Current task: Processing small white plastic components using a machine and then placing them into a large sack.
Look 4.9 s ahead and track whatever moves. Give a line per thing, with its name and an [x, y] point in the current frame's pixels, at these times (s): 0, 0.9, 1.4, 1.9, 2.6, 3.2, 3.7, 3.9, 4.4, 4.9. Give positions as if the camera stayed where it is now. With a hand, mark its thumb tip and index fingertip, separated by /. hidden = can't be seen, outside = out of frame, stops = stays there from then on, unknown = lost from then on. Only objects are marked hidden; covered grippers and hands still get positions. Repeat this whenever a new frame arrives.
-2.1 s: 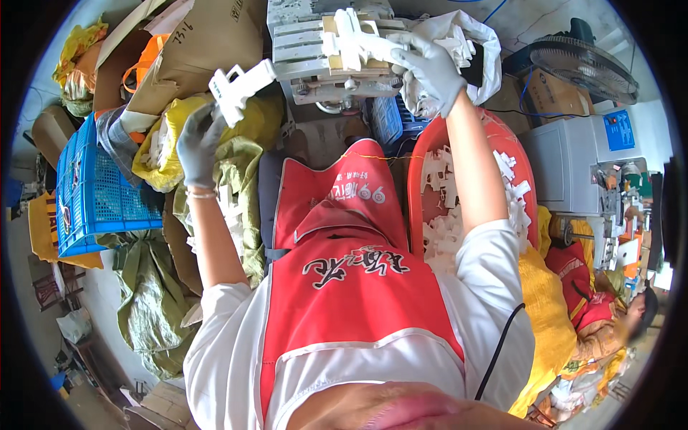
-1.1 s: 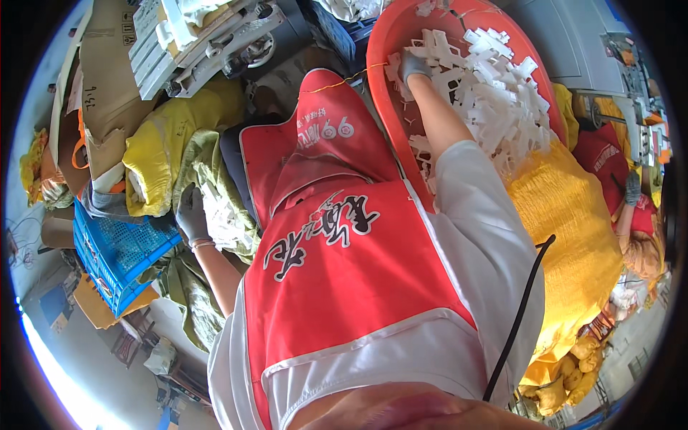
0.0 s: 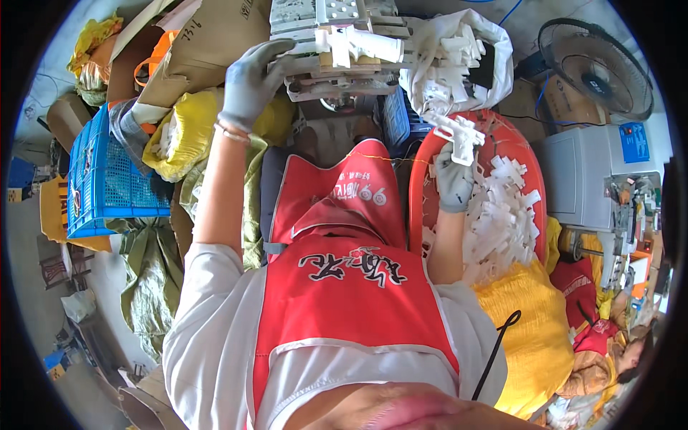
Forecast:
white plastic toy gun shell: [357, 45] [357, 45] [359, 29] [225, 95] [201, 179] hidden hidden hidden hidden hidden
white plastic toy gun shell: [460, 137] [425, 126] [474, 70] [349, 30] [356, 47] [356, 47] [356, 47] [356, 47] [351, 27] [222, 96]
white plastic toy gun shell: hidden hidden hidden hidden hidden hidden [459, 196] [466, 191] [463, 89] [357, 39]
left hand: [289, 60]/[289, 46] [335, 41]/[340, 20] [326, 35]/[323, 15] [208, 124]/[205, 115] [197, 200]/[193, 198] [224, 196]/[223, 193] [226, 165]/[225, 160] [242, 105]/[241, 94] [315, 39]/[312, 21] [211, 126]/[204, 117]
right hand: [477, 156]/[469, 136] [444, 125]/[449, 120] [489, 110]/[491, 91] [397, 55]/[379, 35] [466, 137]/[462, 126] [455, 205]/[464, 199] [461, 199]/[467, 193] [474, 206]/[480, 198] [490, 124]/[484, 107] [388, 55]/[380, 38]

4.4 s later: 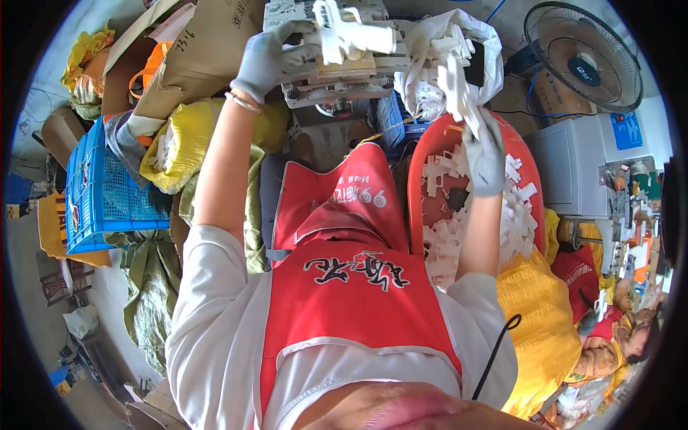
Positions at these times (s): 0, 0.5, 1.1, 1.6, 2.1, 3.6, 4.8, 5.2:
white plastic toy gun shell: [348, 35] [222, 107] hidden hidden hidden hidden hidden hidden
white plastic toy gun shell: [457, 91] [352, 46] [310, 49] [310, 49] [310, 49] [357, 45] [240, 79] [218, 225]
white plastic toy gun shell: hidden hidden hidden hidden hidden [474, 82] [359, 37] [336, 47]
left hand: [312, 48]/[308, 30] [210, 137]/[203, 128] [195, 213]/[195, 212] [205, 233]/[202, 233] [216, 235]/[215, 233] [321, 57]/[313, 32] [224, 108]/[214, 98] [201, 241]/[197, 240]
right hand: [485, 124]/[479, 108] [383, 61]/[375, 45] [423, 213]/[417, 199] [422, 190]/[426, 178] [443, 182]/[444, 174] [478, 106]/[484, 84] [396, 64]/[385, 35] [319, 138]/[304, 120]

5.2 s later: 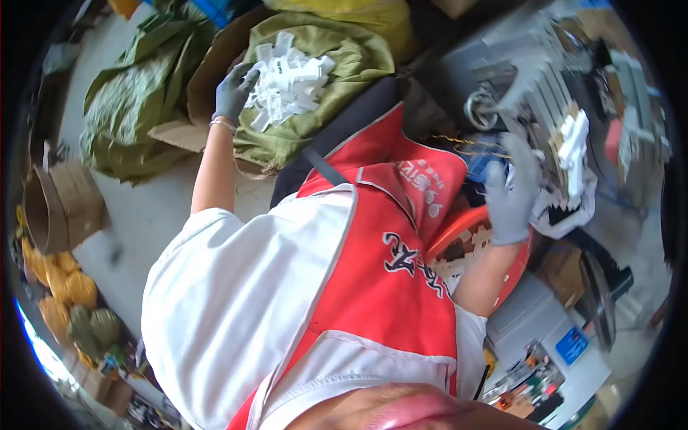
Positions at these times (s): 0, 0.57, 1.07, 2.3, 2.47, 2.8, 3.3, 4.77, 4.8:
open green woven sack: [306, 86] [310, 98] [305, 98] [302, 96] [312, 88] [303, 88] [281, 81] [293, 112] [297, 110]
torn cardboard box: [202, 107] [202, 107] [199, 114] [193, 118] [193, 118] [193, 118] [193, 118] [184, 135] [190, 128]
left hand: [256, 73]/[250, 66] [238, 108]/[236, 109] [208, 115]/[209, 114] [237, 114]/[237, 116] [233, 99]/[233, 97] [223, 95]/[222, 89] [151, 115]/[147, 108] [213, 163]/[216, 162] [217, 157]/[220, 155]
right hand: [500, 161]/[509, 138] [356, 79]/[357, 68] [359, 61]/[367, 55] [358, 68]/[361, 70] [369, 67]/[369, 69] [372, 65]/[371, 67] [381, 38]/[379, 39] [286, 166]/[294, 165] [291, 162]/[297, 161]

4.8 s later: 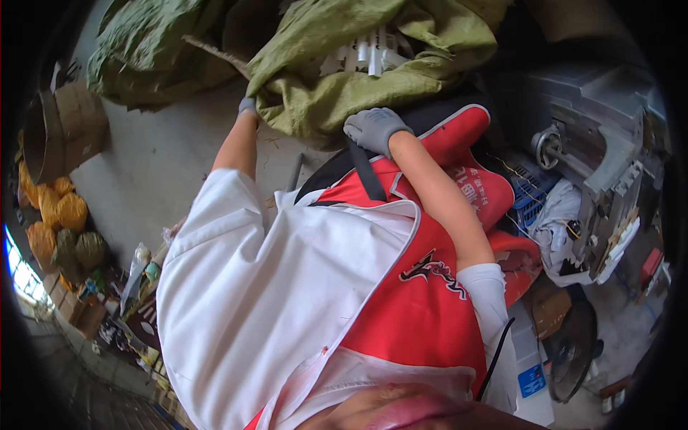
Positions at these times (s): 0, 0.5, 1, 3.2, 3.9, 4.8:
open green woven sack: [365, 67] [370, 66] [376, 65] [365, 44] [359, 28] [453, 67]
left hand: [256, 87]/[259, 85] [224, 68]/[225, 63] [257, 74]/[252, 57] outside outside [524, 332]/[526, 321]
right hand: [350, 130]/[355, 129] [397, 132]/[391, 120] [396, 126]/[392, 115] [458, 58]/[465, 46] [444, 213]/[447, 203] [464, 295]/[460, 298]

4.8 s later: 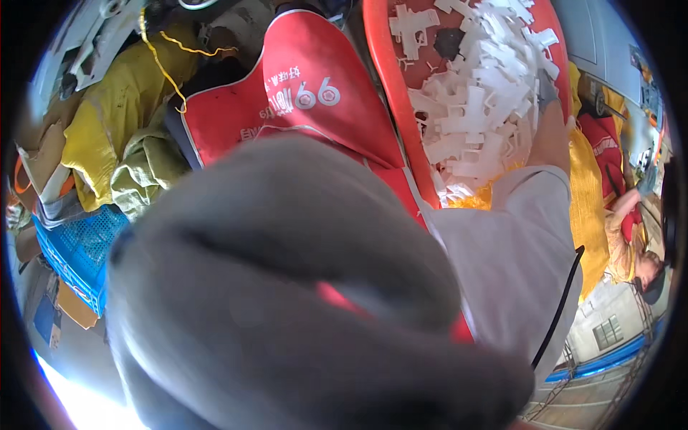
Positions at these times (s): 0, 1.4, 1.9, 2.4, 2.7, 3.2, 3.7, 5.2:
large golden-yellow woven sack: [583, 204] [540, 200] [551, 209] [567, 224] stops
left hand: [230, 280]/[227, 233] [351, 281]/[367, 239] [267, 158]/[288, 100] [281, 150]/[292, 124] [229, 173]/[228, 152] [234, 162]/[234, 143] unknown
right hand: [499, 34]/[505, 37] [644, 152]/[644, 145] unknown

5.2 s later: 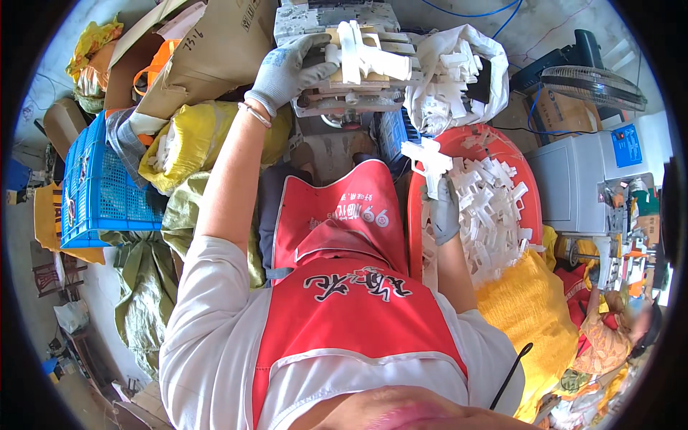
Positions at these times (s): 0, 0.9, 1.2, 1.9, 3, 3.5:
white plastic toy gun shell: [365, 58] [365, 58] [365, 58] [365, 58] [250, 135] [232, 180]
white plastic toy gun shell: [428, 162] [415, 169] [417, 168] [427, 161] [362, 62] hidden
right hand: [446, 179]/[433, 172] [427, 189]/[422, 177] [430, 185]/[423, 179] [439, 183]/[434, 171] [397, 78]/[388, 55] [440, 206]/[442, 188]

